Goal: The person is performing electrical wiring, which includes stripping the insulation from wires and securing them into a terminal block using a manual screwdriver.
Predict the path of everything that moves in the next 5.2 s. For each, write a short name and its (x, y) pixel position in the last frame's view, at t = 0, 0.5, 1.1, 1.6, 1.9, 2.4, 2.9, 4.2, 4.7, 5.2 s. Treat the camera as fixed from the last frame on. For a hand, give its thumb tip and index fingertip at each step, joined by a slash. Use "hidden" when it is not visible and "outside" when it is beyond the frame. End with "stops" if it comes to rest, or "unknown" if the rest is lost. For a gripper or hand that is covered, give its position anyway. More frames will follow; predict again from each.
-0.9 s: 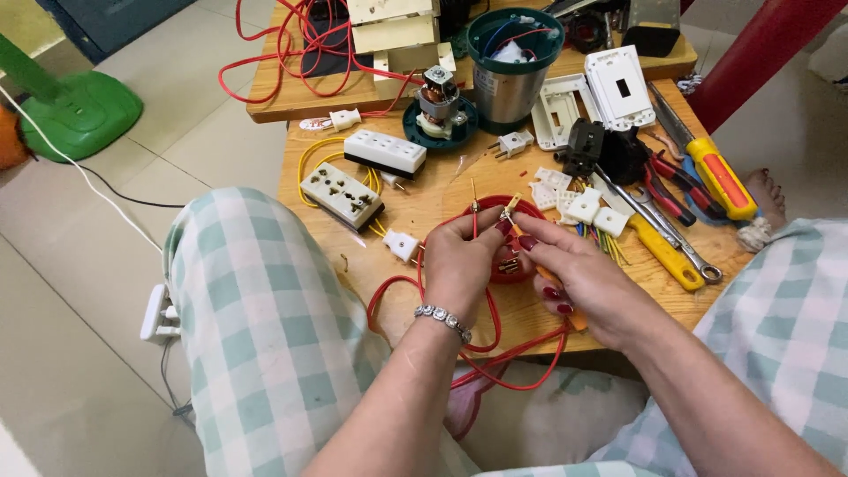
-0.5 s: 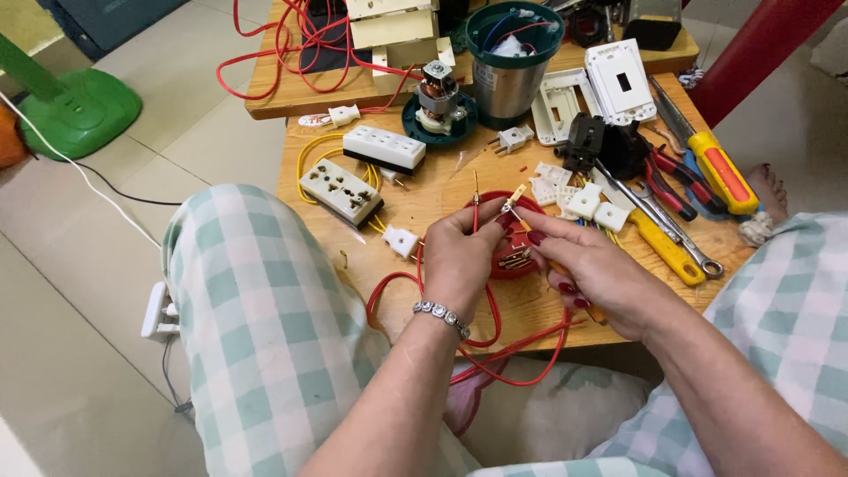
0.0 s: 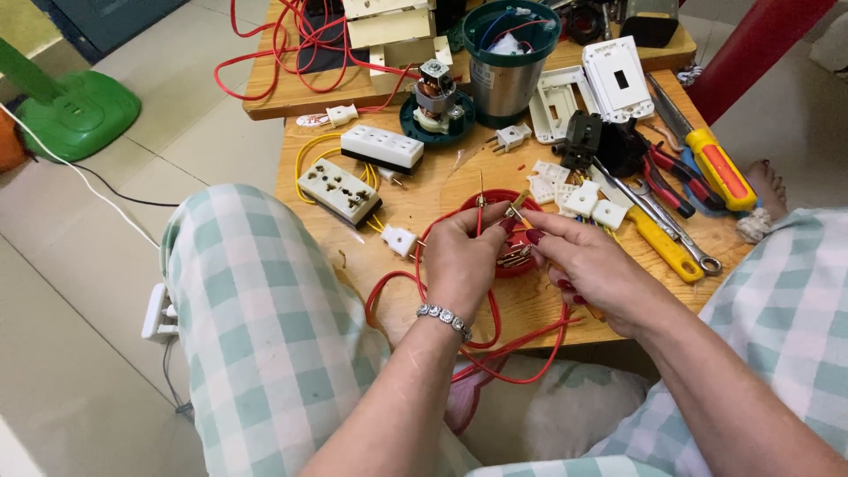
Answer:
orange tester screwdriver: (556, 265) (558, 263) (568, 263) (571, 264) (576, 256) (568, 260) (568, 257) (549, 268) (557, 269) (556, 264)
left hand: (498, 235)/(505, 209) (503, 232)/(503, 211) (507, 229)/(506, 221) (512, 235)/(512, 221) (516, 238)/(519, 219) (511, 238)/(516, 217) (509, 242)/(512, 220) (490, 232)/(495, 208) (491, 233)/(507, 208) (487, 227)/(501, 206)
right hand: (542, 246)/(520, 215) (540, 239)/(525, 205) (548, 235)/(528, 205) (551, 240)/(529, 210) (558, 226)/(533, 206) (553, 236)/(531, 206) (552, 226)/(533, 207) (532, 244)/(519, 245) (541, 241)/(527, 250) (541, 241)/(514, 232)

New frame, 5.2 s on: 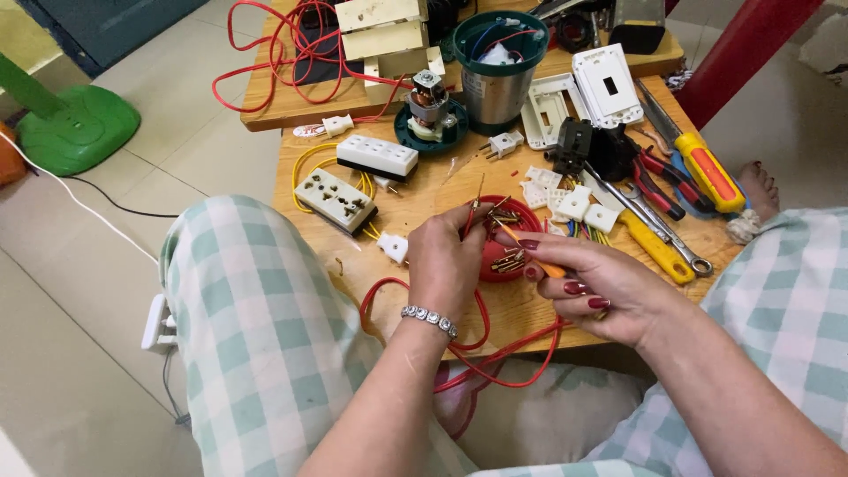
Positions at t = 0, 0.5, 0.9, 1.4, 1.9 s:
orange tester screwdriver: (547, 266) (539, 265) (537, 259) stops
right hand: (531, 244)/(506, 235) (536, 271)/(513, 240) (534, 272)/(524, 251) (530, 263)/(516, 236) (527, 272)/(518, 245)

